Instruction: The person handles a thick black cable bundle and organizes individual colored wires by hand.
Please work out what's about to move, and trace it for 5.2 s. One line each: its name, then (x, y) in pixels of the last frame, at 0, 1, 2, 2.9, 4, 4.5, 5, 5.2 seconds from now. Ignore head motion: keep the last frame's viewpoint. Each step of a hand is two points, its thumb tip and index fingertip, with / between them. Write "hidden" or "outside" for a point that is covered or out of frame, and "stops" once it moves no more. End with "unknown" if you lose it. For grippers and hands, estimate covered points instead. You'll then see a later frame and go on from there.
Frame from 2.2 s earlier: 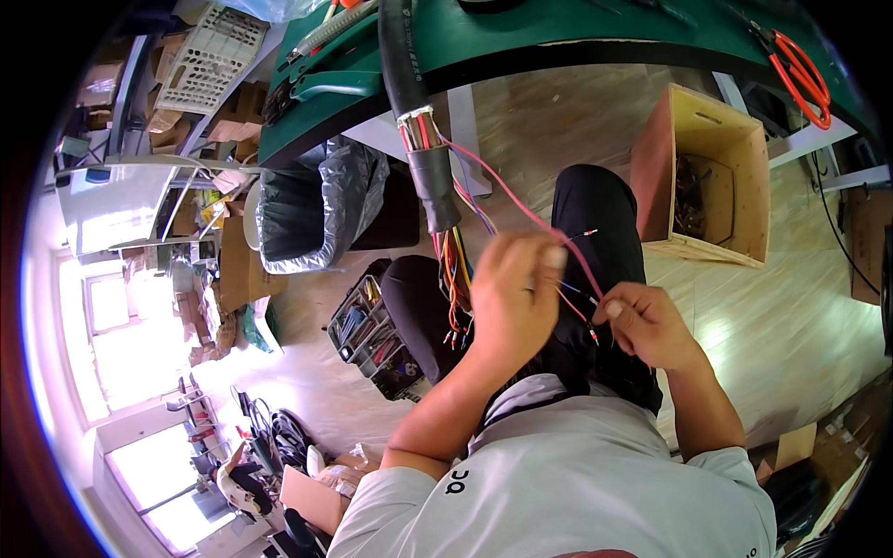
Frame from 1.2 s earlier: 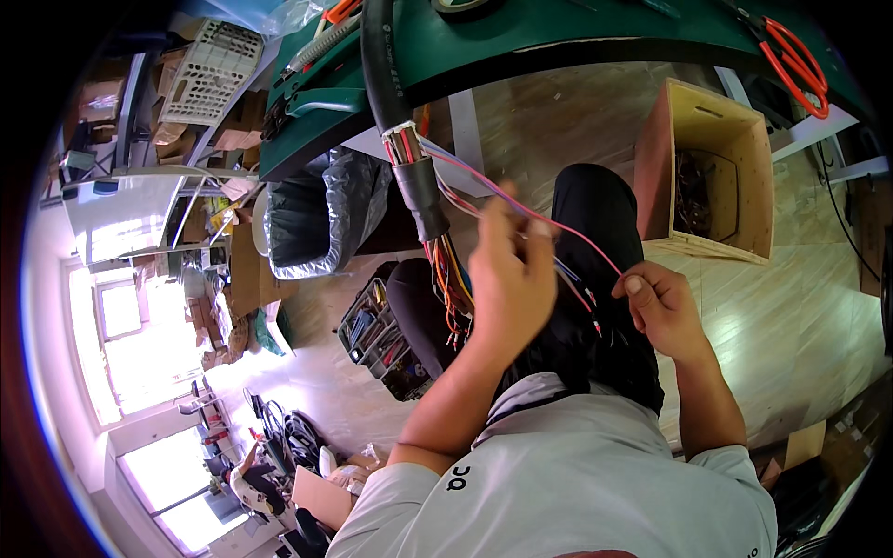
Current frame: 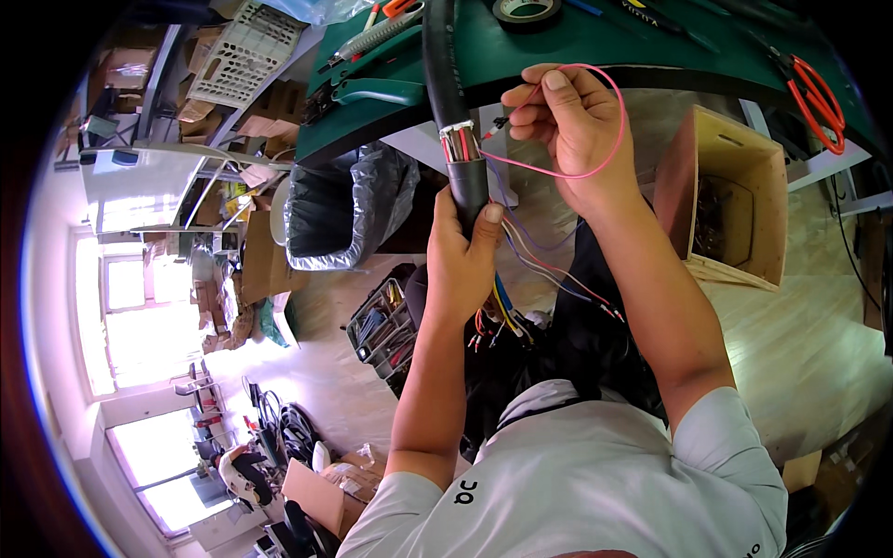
thick black cable with colored wires: (469, 184) (458, 146) (453, 133) (466, 187) (474, 187) (416, 182) (419, 178) (430, 183)
left hand: (499, 200)/(482, 196) (564, 201)/(545, 150) (531, 187)/(504, 139) (508, 203)/(490, 192) (505, 236)/(483, 217) (455, 246)/(450, 229) (435, 224)/(450, 213) (407, 168)/(452, 183)
right hand: (553, 71)/(526, 74) (622, 95)/(590, 107) (586, 124)/(573, 143) (777, 202)/(779, 197) (534, 185)/(533, 194) (494, 96)/(478, 108) (478, 81)/(464, 100) (489, 90)/(475, 107)

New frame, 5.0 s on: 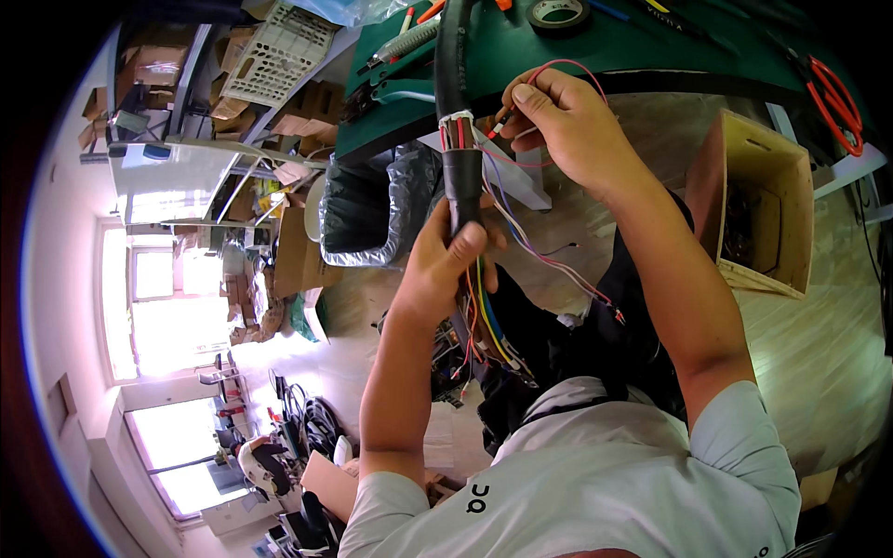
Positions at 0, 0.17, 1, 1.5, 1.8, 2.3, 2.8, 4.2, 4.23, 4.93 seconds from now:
thick black cable with colored wires: (462, 176) (472, 181) (474, 191) (473, 200) (477, 201) (480, 199) (482, 198) (515, 208) stops
left hand: (477, 220)/(491, 211) (450, 166)/(493, 182) (507, 200)/(500, 211) (452, 215)/(498, 226) (462, 231)/(513, 237) (462, 230)/(516, 219) (465, 229)/(515, 220) (528, 298)/(539, 243) (530, 296)/(541, 243) (537, 279)/(536, 228)
right hand: (516, 85)/(503, 103) (527, 94)/(514, 109) (500, 105)/(495, 123) (475, 114)/(480, 137) (478, 122)/(485, 144) (484, 139)/(489, 146) (487, 152)/(504, 158) (531, 154)/(529, 166) (532, 155)/(530, 166) (528, 160)/(535, 177)

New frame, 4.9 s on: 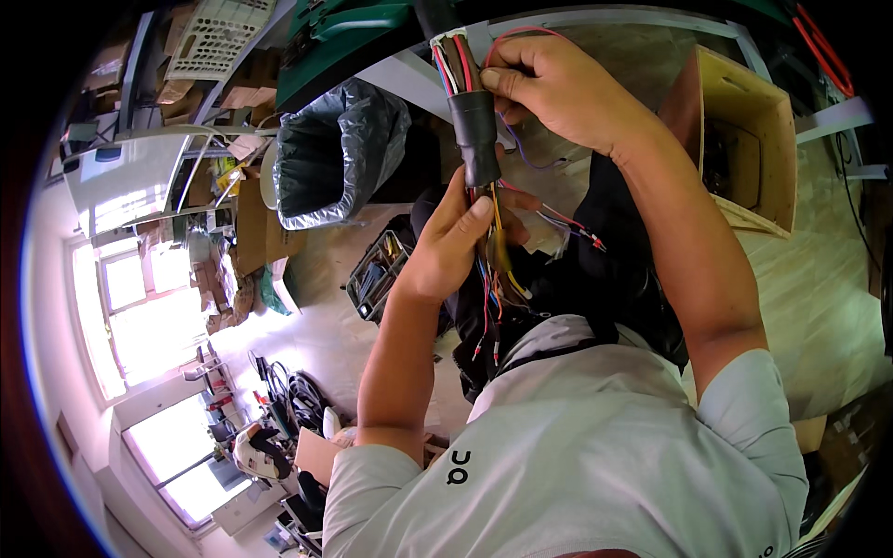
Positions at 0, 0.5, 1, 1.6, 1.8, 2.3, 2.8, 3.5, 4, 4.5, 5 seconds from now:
thick black cable with colored wires: (474, 127) (475, 126) (474, 125) (474, 126) (472, 126) (474, 126) (491, 124) (493, 116) (485, 112) (474, 122) (452, 128)
left hand: (502, 204)/(496, 151) (514, 207)/(497, 167) (498, 216)/(466, 207) (505, 220)/(484, 223) (506, 215)/(475, 206) (495, 203)/(488, 180) (498, 202)/(498, 194) (497, 204)/(496, 197) (473, 197)/(482, 197) (477, 215)/(483, 205) (502, 215)/(470, 217)
right hand: (482, 73)/(491, 93) (486, 65)/(488, 81) (482, 67)/(487, 86) (486, 69)/(494, 88) (478, 66)/(487, 85) (489, 88)/(483, 97) (496, 253)/(500, 236) (516, 255)/(525, 250) (515, 242)/(533, 239) (499, 247)/(504, 261) (488, 243)/(482, 258)

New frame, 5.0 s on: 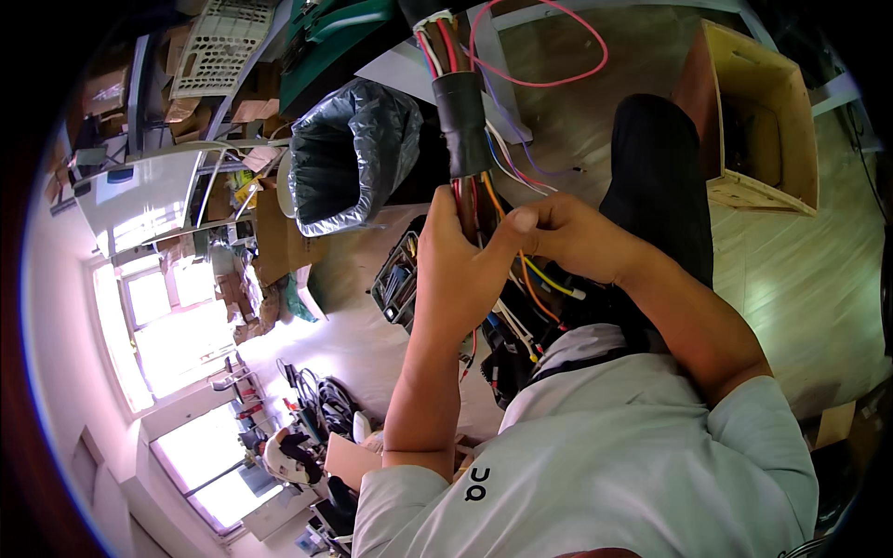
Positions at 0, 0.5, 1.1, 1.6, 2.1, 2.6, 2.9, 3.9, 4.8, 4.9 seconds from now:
thick black cable with colored wires: (460, 116) (443, 121) (430, 121) (433, 121) (447, 113) (447, 117) (446, 115) (447, 114) (446, 120) (442, 119)
left hand: (521, 202)/(487, 207) (480, 213)/(459, 224) (469, 197)/(472, 227) (469, 200)/(470, 228) (482, 201)/(479, 193) (486, 199)/(482, 197) (484, 200)/(481, 201) (488, 199)/(479, 202) (474, 194)/(477, 202) (480, 200)/(470, 203)
right hand: (508, 235)/(504, 251) (499, 245)/(508, 262) (470, 210)/(494, 212) (476, 198)/(505, 195) (475, 44)/(470, 60) (450, 36)/(455, 53) (452, 40)/(458, 62) (456, 33)/(467, 60) (502, 184)/(504, 170) (498, 222)/(494, 205)

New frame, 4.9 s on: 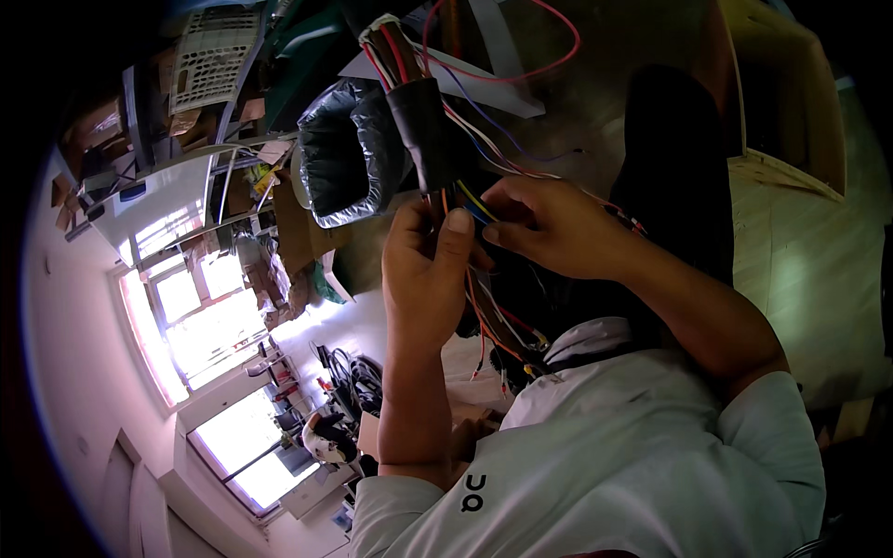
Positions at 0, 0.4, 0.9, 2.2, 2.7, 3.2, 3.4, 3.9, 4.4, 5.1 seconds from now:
thick black cable with colored wires: (420, 124) (414, 124) (428, 125) (444, 120) (443, 121) (434, 121) (431, 114) (433, 91) (410, 94) (422, 121)
left hand: (463, 211)/(459, 209) (456, 229)/(453, 207) (452, 218)/(461, 208) (475, 228)/(458, 217) (474, 226)/(453, 241) (454, 228)/(471, 243) (451, 224)/(480, 234) (456, 212)/(477, 230) (446, 217)/(473, 241) (482, 212)/(439, 208)
right hand: (492, 225)/(488, 206) (495, 233)/(498, 226) (485, 220)/(494, 240) (484, 273)/(497, 254) (486, 268)/(499, 255) (493, 210)/(510, 210) (440, 141)/(486, 140) (417, 127)/(450, 132) (415, 108)/(427, 121) (487, 235)/(484, 224)

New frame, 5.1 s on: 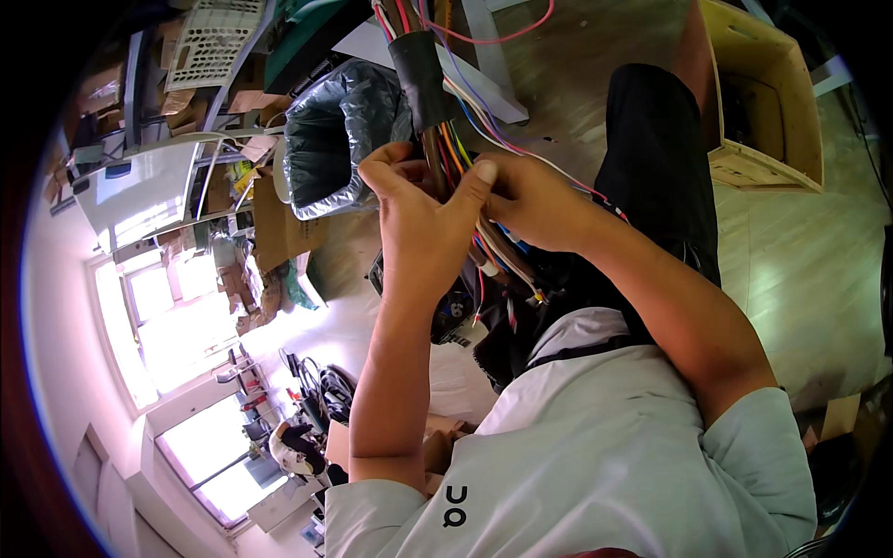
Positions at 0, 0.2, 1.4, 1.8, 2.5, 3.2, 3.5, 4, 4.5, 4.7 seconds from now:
thick black cable with colored wires: (420, 78) (419, 81) (377, 61) (386, 69) (367, 103) (354, 93) (362, 101) (412, 110) (424, 97) (424, 84)
left hand: (472, 162)/(427, 164) (468, 171)/(434, 174) (402, 138)/(414, 169) (390, 136)/(421, 150) (361, 173)/(395, 190) (361, 73)/(384, 93) (354, 77)/(402, 96) (456, 132)/(435, 138) (449, 126)/(457, 150) (440, 121)/(453, 156)
right hand: (474, 196)/(470, 190) (481, 196)/(481, 194) (474, 176)/(483, 187) (476, 188)/(493, 179) (438, 162)/(450, 219) (438, 200)/(455, 235) (450, 200)/(472, 229) (466, 179)/(480, 209) (480, 159)/(506, 164) (478, 156)/(507, 157)

